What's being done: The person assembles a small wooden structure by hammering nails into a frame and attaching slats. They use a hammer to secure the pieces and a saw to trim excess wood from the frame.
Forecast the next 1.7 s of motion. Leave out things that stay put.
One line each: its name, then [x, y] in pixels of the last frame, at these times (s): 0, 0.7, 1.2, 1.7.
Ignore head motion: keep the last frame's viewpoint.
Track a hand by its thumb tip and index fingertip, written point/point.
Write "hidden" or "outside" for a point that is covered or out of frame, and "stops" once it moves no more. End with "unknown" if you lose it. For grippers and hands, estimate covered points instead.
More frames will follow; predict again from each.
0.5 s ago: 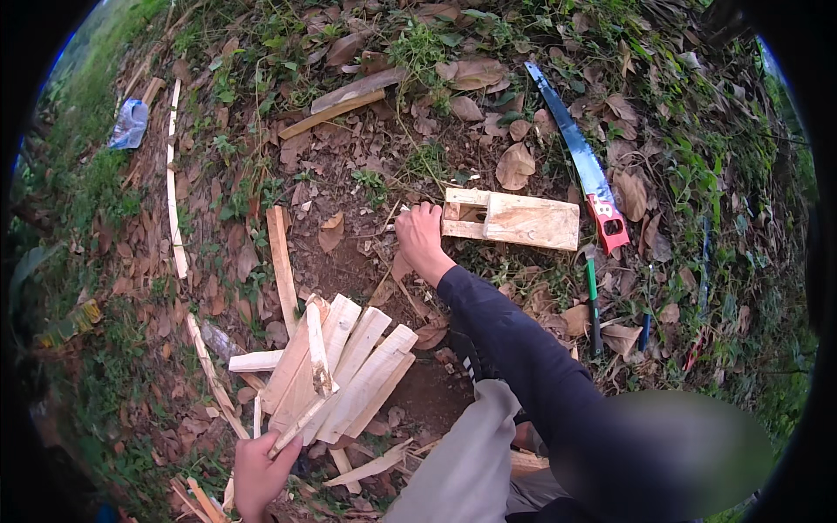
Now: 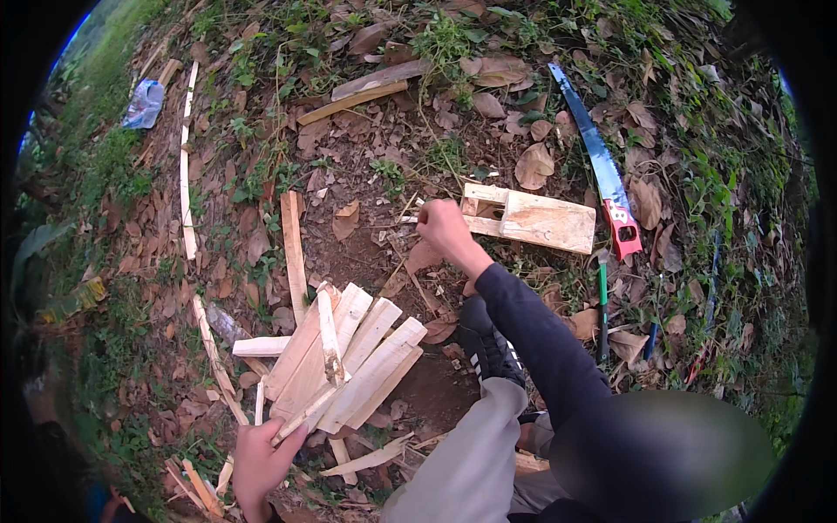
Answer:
bundle of pale wooden slats and sticks: [343, 360] [343, 358] [345, 359] [363, 370]
small metal nail: hidden hidden [463, 195] [570, 188]
right hand: [427, 223]/[428, 218] [423, 222]/[427, 218] [462, 195]/[468, 192] [570, 189]/[574, 186]

